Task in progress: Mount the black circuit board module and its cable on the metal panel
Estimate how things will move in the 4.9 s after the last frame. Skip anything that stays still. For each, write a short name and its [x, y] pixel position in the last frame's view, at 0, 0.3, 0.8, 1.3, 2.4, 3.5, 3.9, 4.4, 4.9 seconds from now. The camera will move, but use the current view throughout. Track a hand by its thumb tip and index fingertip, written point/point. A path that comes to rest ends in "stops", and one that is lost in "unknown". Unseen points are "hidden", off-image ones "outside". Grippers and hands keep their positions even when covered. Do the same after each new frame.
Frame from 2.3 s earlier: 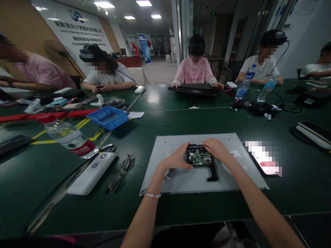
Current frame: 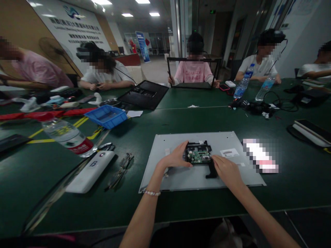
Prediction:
long white tape strip: [167, 152] [167, 152] [167, 152] [172, 158] [174, 160] stops
left hand: [191, 167]/[189, 140] [190, 167]/[189, 140] [173, 146]/[174, 139] [168, 149]/[170, 149] [174, 159]/[178, 157] [173, 159]/[177, 155] [174, 158]/[177, 155] [173, 157]/[176, 153] [171, 152]/[173, 147]
right hand: [217, 163]/[211, 157] [217, 162]/[211, 157] [221, 161]/[215, 156] [222, 162]/[216, 157] [178, 180]/[175, 173] [177, 184]/[174, 177] [178, 183]/[174, 177] [180, 183]/[176, 180] [200, 162]/[193, 157]

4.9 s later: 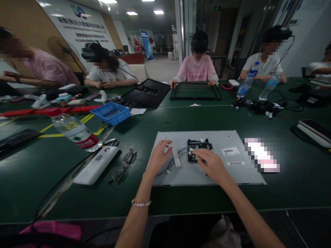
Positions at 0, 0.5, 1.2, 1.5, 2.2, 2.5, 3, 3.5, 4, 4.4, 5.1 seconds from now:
long white tape strip: [176, 157] [176, 157] [169, 152] [167, 153] [166, 150] stops
small white tape piece: [213, 154] [213, 154] [219, 153] [221, 152] [221, 152] [221, 153] [221, 153] [221, 153] [221, 153] hidden hidden
left hand: [171, 148]/[174, 144] [173, 151]/[177, 147] [162, 146]/[167, 144] [164, 145]/[169, 144] [192, 162]/[191, 142] [192, 163]/[192, 143] [192, 163]/[189, 139] [195, 164]/[193, 135] [192, 163]/[191, 135] stops
right hand: [199, 159]/[193, 153] [217, 159]/[213, 154] [225, 156]/[220, 152] [224, 154]/[219, 149] [203, 142]/[201, 142] [204, 135]/[202, 135] [216, 136]/[212, 135] [221, 155]/[217, 152] [213, 141]/[210, 138] [203, 138]/[202, 136] [203, 136]/[204, 136]

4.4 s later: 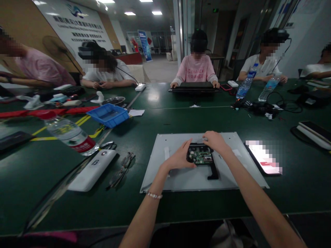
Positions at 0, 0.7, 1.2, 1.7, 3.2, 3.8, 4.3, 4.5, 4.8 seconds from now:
small white tape piece: hidden hidden hidden hidden [224, 154] [225, 154] [219, 156] [217, 156] [214, 157]
left hand: [194, 167]/[192, 138] [195, 167]/[192, 138] [195, 167]/[192, 139] [195, 168]/[193, 139] [202, 166]/[202, 142] [209, 163]/[214, 157] [208, 161]/[212, 157] stops
right hand: [204, 140]/[204, 139] [205, 139]/[205, 139] [205, 134]/[205, 135] [199, 137]/[196, 136] [226, 155]/[221, 151] [225, 156]/[222, 155] [218, 159]/[214, 157] [219, 161]/[213, 157] [220, 161]/[214, 157]

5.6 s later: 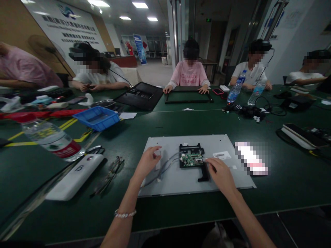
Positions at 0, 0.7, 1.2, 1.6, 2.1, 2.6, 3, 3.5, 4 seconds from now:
long white tape strip: [158, 161] [159, 156] [168, 165] [167, 166] [167, 165] [167, 166] [168, 166] [167, 166] [167, 163]
left hand: [160, 156]/[162, 148] [157, 150]/[159, 151] [166, 157]/[168, 154] [164, 158]/[167, 156] [164, 167]/[169, 159] [166, 167]/[168, 159] [165, 162]/[168, 159] stops
right hand: [211, 165]/[205, 160] [212, 166]/[205, 161] [210, 165]/[203, 159] [177, 175]/[168, 170] [168, 187]/[167, 180] [168, 188]/[167, 182] [169, 187]/[167, 184] [170, 184]/[167, 183] [169, 182]/[165, 177]

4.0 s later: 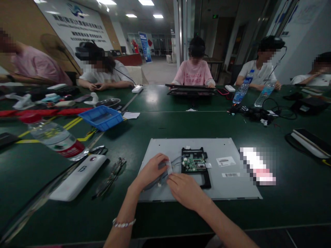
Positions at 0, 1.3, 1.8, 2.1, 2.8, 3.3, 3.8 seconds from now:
left hand: [167, 166]/[170, 162] [166, 168]/[170, 166] [166, 166]/[170, 166] [166, 168]/[170, 165] [167, 168]/[171, 166] [166, 168]/[170, 166] [167, 162]/[171, 156]
right hand: [171, 188]/[167, 183] [170, 184]/[166, 181] [171, 182]/[170, 182] [171, 181]/[169, 180] [171, 184]/[170, 184] stops

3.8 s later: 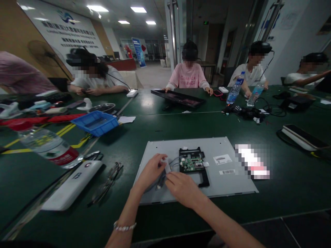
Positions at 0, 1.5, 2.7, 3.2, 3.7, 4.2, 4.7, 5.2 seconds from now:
long white tape strip: [167, 166] [156, 163] stops
small white tape piece: [206, 164] [212, 163] [212, 159] [215, 160] hidden hidden hidden hidden
left hand: [165, 163]/[169, 156] [185, 147]/[186, 149] [184, 175]/[183, 147] stops
right hand: [169, 185]/[167, 185] [217, 170]/[211, 164] [213, 166]/[210, 159] [218, 166]/[214, 163] [200, 151]/[198, 147] [188, 144]/[189, 147] [203, 145]/[203, 146] [195, 144]/[193, 144]

